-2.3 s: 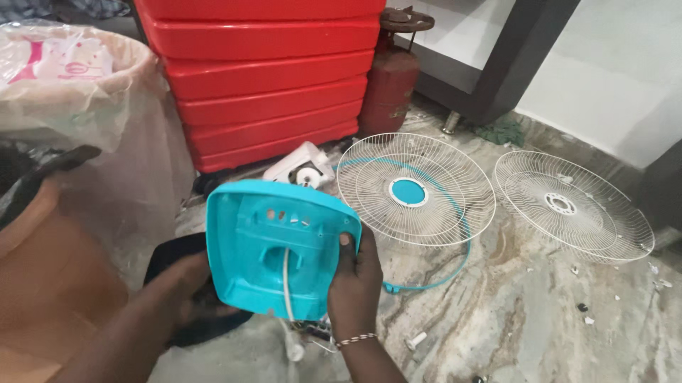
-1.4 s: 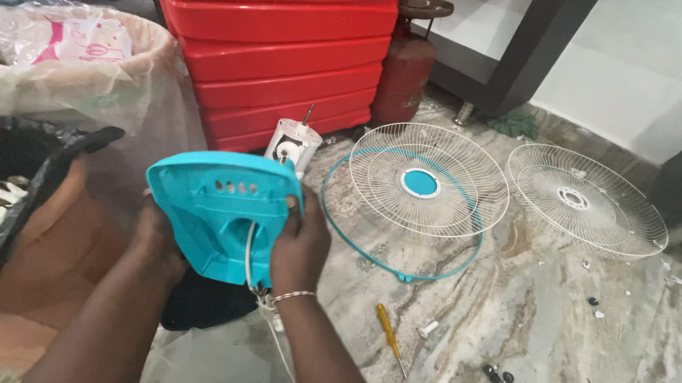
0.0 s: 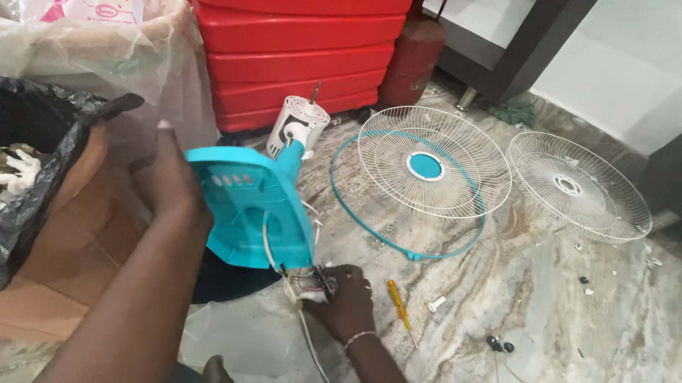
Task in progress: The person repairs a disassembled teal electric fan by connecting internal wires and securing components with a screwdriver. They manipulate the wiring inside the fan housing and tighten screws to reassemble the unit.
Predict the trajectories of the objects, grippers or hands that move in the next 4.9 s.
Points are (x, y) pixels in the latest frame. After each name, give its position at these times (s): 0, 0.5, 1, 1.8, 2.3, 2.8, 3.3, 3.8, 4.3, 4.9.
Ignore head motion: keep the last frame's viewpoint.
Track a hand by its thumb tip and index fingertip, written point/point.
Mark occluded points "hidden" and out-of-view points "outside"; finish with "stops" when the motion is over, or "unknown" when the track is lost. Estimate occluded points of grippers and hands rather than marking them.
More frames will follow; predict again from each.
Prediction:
teal fan base with white motor: (256, 211) (318, 230) (362, 228) (379, 217) (401, 205) (392, 186) (392, 178) (395, 182) (402, 199) (405, 214)
push-button switch block with wires: (322, 283) (342, 297) (334, 293) (362, 279) (405, 244) (389, 266) (375, 285) (372, 275) (394, 259) (392, 245)
left hand: (165, 121)/(167, 144) (331, 176)/(262, 154) (394, 184)/(354, 158) (336, 210)/(335, 201) (354, 206)/(351, 196) (343, 182)/(335, 178) (342, 179)/(336, 176) (347, 184)/(343, 177) (358, 210)/(352, 196) (369, 239)/(359, 213)
right hand: (304, 306)/(326, 272) (348, 306)/(349, 279) (340, 304)/(351, 284) (355, 283)/(362, 262) (389, 241)/(399, 227) (384, 262)/(385, 249) (372, 277)/(367, 262) (353, 273)/(359, 261) (378, 262)/(391, 253) (384, 254)/(391, 238)

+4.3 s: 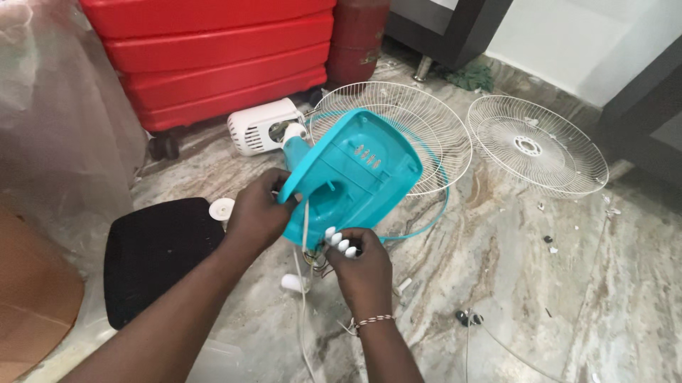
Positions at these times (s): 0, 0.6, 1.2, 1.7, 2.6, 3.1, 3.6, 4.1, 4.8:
teal fan base with white motor: (346, 179) (352, 194) (359, 201) (355, 209) (360, 186) (365, 185) (361, 197) (363, 210) (367, 211)
push-button switch block with wires: (340, 245) (338, 230) (363, 229) (396, 210) (403, 209) (419, 186) (404, 186) (389, 199) (390, 193)
left hand: (298, 197)/(291, 182) (314, 226)/(302, 199) (322, 242)/(312, 207) (323, 248)/(316, 215) (325, 229)/(315, 206) (332, 229)/(318, 204) (333, 238)/(322, 211) (328, 268)/(319, 223) (334, 266)/(324, 225)
right hand: (327, 250)/(341, 238) (333, 240)/(342, 222) (376, 235)/(369, 230) (409, 220)/(398, 216) (418, 221)/(401, 210) (432, 196)/(415, 188) (415, 189)/(407, 190) (407, 201)/(388, 202) (410, 196)/(389, 197)

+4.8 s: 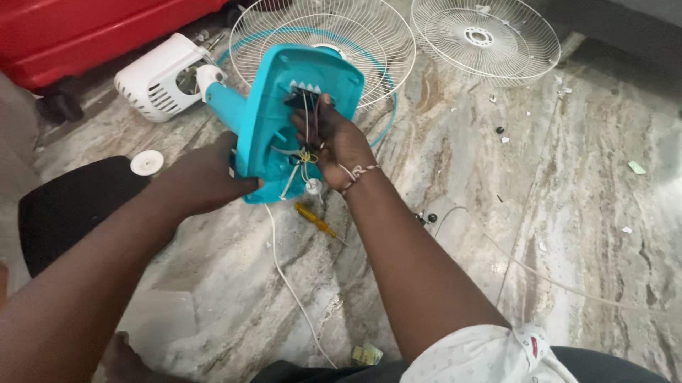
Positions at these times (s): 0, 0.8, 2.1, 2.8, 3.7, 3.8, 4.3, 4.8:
teal fan base with white motor: (282, 122) (216, 71) (159, 56) (254, 155) (240, 172) (238, 173) (237, 170) (221, 151)
push-button switch block with wires: (306, 98) (234, 30) outside (287, 126) (271, 151) (272, 153) (262, 151) (265, 134)
left hand: (256, 187)/(240, 147) (194, 135)/(194, 106) (173, 161)/(159, 109) (227, 192)/(205, 174) (220, 141)/(219, 116) (219, 139)/(216, 117) (209, 140)/(202, 116) (178, 108)/(171, 95)
right hand: (327, 98)/(308, 104) (254, 12)/(235, 27) outside (312, 123)/(282, 125) (300, 155)/(281, 157) (300, 156)/(281, 158) (293, 154)/(279, 151) (300, 141)/(279, 135)

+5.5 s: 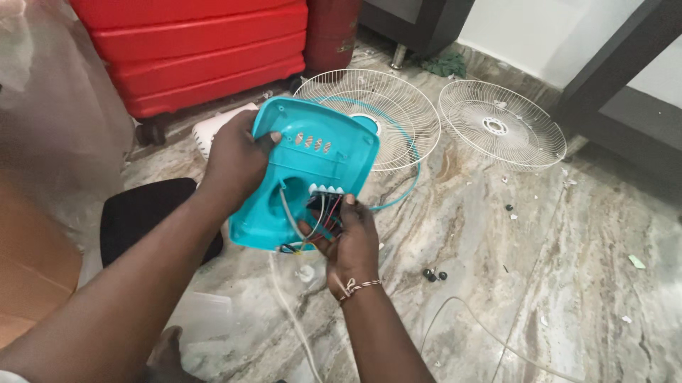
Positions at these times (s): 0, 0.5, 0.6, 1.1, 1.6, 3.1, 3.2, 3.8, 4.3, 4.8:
teal fan base with white motor: (298, 176) (295, 189) (296, 188) (302, 179) (301, 180) (304, 193) (311, 191) (323, 198) stops
push-button switch block with wires: (325, 199) (328, 196) (324, 195) (309, 227) (303, 224) (332, 214) (331, 214) (330, 212) (330, 216) (332, 209)
left hand: (278, 137)/(270, 122) (283, 151)/(278, 136) (287, 155)/(283, 139) (283, 143)/(277, 128) (281, 142)/(277, 126) (284, 189)/(297, 178) (300, 200)/(311, 189) (306, 205)/(308, 198) (309, 201)/(303, 197) (313, 197)/(305, 195)
right hand: (353, 197)/(342, 197) (342, 194)/(345, 195) (335, 198)/(342, 195) (293, 244)/(337, 221) (291, 244)/(333, 221) (285, 244)/(282, 226) (287, 248)/(284, 227) (297, 247)/(288, 233) (300, 245)/(290, 231) (292, 239)/(293, 228)

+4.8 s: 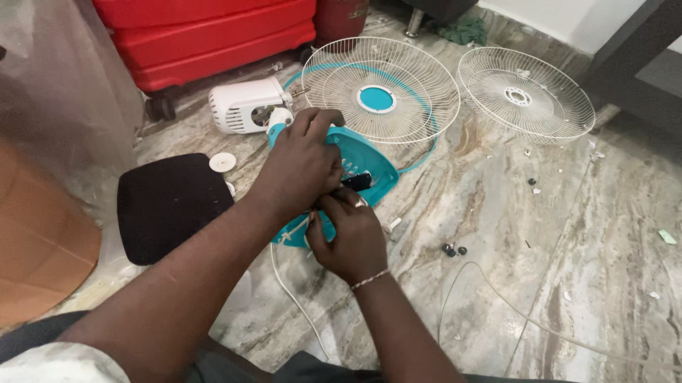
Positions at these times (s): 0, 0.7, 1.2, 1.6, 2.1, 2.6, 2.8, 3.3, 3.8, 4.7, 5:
teal fan base with white motor: (350, 170) (345, 171) (339, 169) (331, 180) (330, 181) (327, 176) (324, 177) (323, 180) stops
push-button switch block with wires: (357, 183) (353, 184) (355, 184) (347, 184) (344, 177) stops
left hand: (337, 171)/(328, 169) (337, 174)/(328, 169) (341, 181)/(335, 172) (339, 140)/(332, 116) (341, 141)/(338, 123) (341, 180)/(344, 126) (336, 176)/(340, 130) (333, 173)/(328, 138) (332, 173)/(327, 137) (328, 178)/(328, 146) (331, 177)/(327, 147)
right hand: (316, 214)/(317, 203) (340, 198)/(366, 186) (356, 187)/(371, 179) (357, 187)/(359, 177) (353, 189)/(345, 182) (352, 185)/(346, 179) (353, 182)/(345, 177) (348, 180)/(339, 178) (359, 182)/(350, 180) stops

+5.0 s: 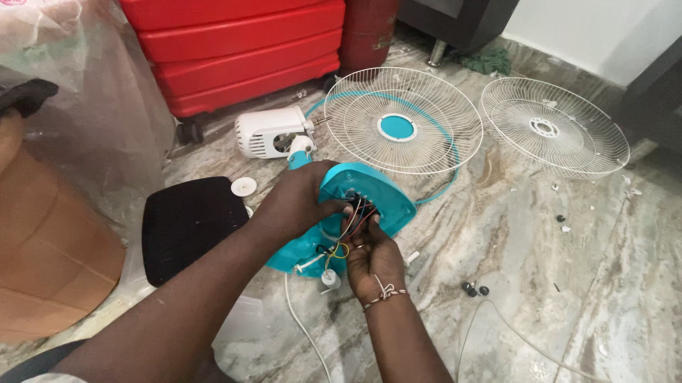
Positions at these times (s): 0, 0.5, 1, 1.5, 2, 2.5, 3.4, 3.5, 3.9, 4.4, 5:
left hand: (348, 211)/(345, 181) (345, 206)/(344, 179) (351, 205)/(345, 178) (344, 210)/(341, 180) (347, 207)/(337, 182) (332, 181)/(326, 179) (342, 208)/(333, 185) stops
right hand: (376, 216)/(366, 210) (375, 215)/(366, 208) (372, 214)/(367, 208) (369, 219)/(366, 211) (366, 219)/(365, 212) (362, 218)/(363, 214) (370, 214)/(369, 209) (369, 214)/(370, 209) (369, 214)/(367, 207) (369, 214)/(368, 208) (373, 218)/(368, 211)

